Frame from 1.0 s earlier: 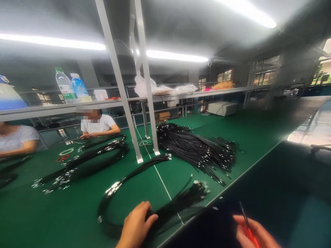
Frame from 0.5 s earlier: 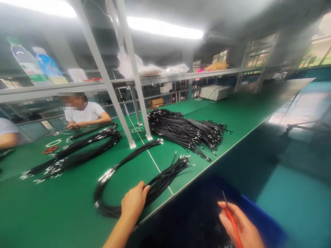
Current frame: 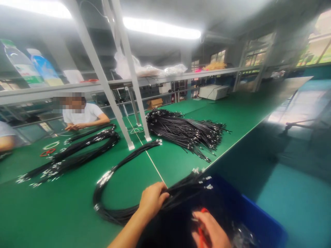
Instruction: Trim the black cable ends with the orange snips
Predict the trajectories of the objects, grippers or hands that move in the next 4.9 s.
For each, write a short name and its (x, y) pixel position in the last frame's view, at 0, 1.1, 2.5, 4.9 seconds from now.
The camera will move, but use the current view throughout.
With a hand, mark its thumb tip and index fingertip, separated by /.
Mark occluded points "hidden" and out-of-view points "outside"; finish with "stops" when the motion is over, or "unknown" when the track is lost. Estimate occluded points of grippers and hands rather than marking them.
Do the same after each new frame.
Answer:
orange snips: (202, 227) (181, 205) hidden (208, 176)
curved bundle of black cables: (123, 216) (115, 219) (125, 210) (125, 210)
left hand: (189, 193)/(188, 191) (182, 184)/(182, 181) outside (252, 247)/(248, 238)
right hand: (216, 227)/(209, 213) (196, 193)/(196, 186) unknown

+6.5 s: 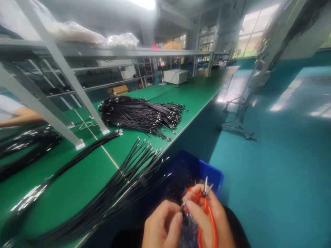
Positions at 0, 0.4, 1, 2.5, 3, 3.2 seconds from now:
orange snips: (205, 205) (199, 205) (194, 208) (190, 204) (189, 203) (188, 201)
single black cable: (183, 208) (179, 209) (171, 212) (169, 204) (167, 211) (169, 209)
right hand: (210, 198)/(214, 198) (210, 203)/(211, 197) (201, 205)/(202, 201) (199, 200)/(203, 193) (198, 200)/(198, 194) (196, 212)/(198, 197)

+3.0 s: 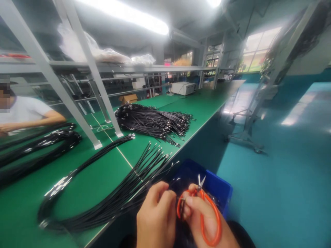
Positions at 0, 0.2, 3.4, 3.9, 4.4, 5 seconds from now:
orange snips: (202, 200) (200, 198) hidden hidden (207, 205) (198, 203)
single black cable: (182, 205) (182, 204) (177, 198) (180, 199) (182, 200) (184, 203)
left hand: (194, 200)/(200, 201) (202, 209)/(204, 210) (200, 201)/(199, 207) (200, 204)/(202, 209) (200, 204)/(202, 212) (206, 205)/(203, 216)
right hand: (210, 197)/(210, 192) (209, 208)/(209, 196) unknown

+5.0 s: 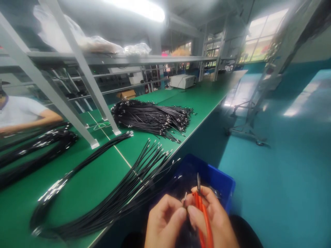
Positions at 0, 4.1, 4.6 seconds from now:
single black cable: (185, 205) (170, 214) (173, 220)
left hand: (209, 207)/(206, 218) (194, 210)/(194, 224) (197, 215)/(198, 225)

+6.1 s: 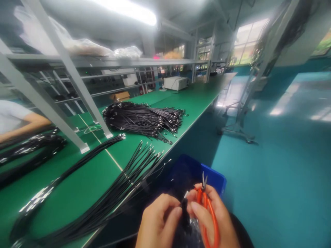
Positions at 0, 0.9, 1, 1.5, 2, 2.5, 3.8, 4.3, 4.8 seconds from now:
orange snips: (205, 200) (209, 182) (209, 182) (203, 195) (196, 204) (199, 202) (195, 202) stops
single black cable: (184, 205) (141, 224) (141, 225) (185, 205) (181, 203) (180, 207) (175, 206) (174, 208) (174, 210)
left hand: (202, 206)/(205, 213) (204, 190)/(207, 193) (205, 191)/(207, 195) (205, 208)/(208, 217) (204, 199)/(204, 208) (202, 199)/(199, 205) (193, 195)/(194, 210) (195, 196)/(197, 204) (188, 204)/(198, 197)
right hand: (211, 198)/(218, 188) (211, 175)/(217, 169) (210, 177)/(217, 170) (209, 190)/(216, 184) (204, 200)/(209, 193) (206, 199)/(210, 192) (204, 199)/(206, 195) (203, 202)/(206, 195) (200, 223)/(209, 194)

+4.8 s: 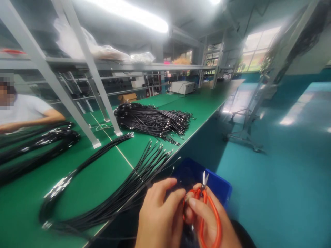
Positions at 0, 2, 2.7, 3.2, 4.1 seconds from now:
orange snips: (204, 197) hidden hidden hidden (198, 200)
single black cable: (185, 203) (175, 195) (177, 194) (179, 197) (184, 200)
left hand: (198, 200)/(207, 194) (196, 199)/(197, 201) (198, 198)/(199, 202) (200, 201)/(203, 207) (204, 205)/(207, 213)

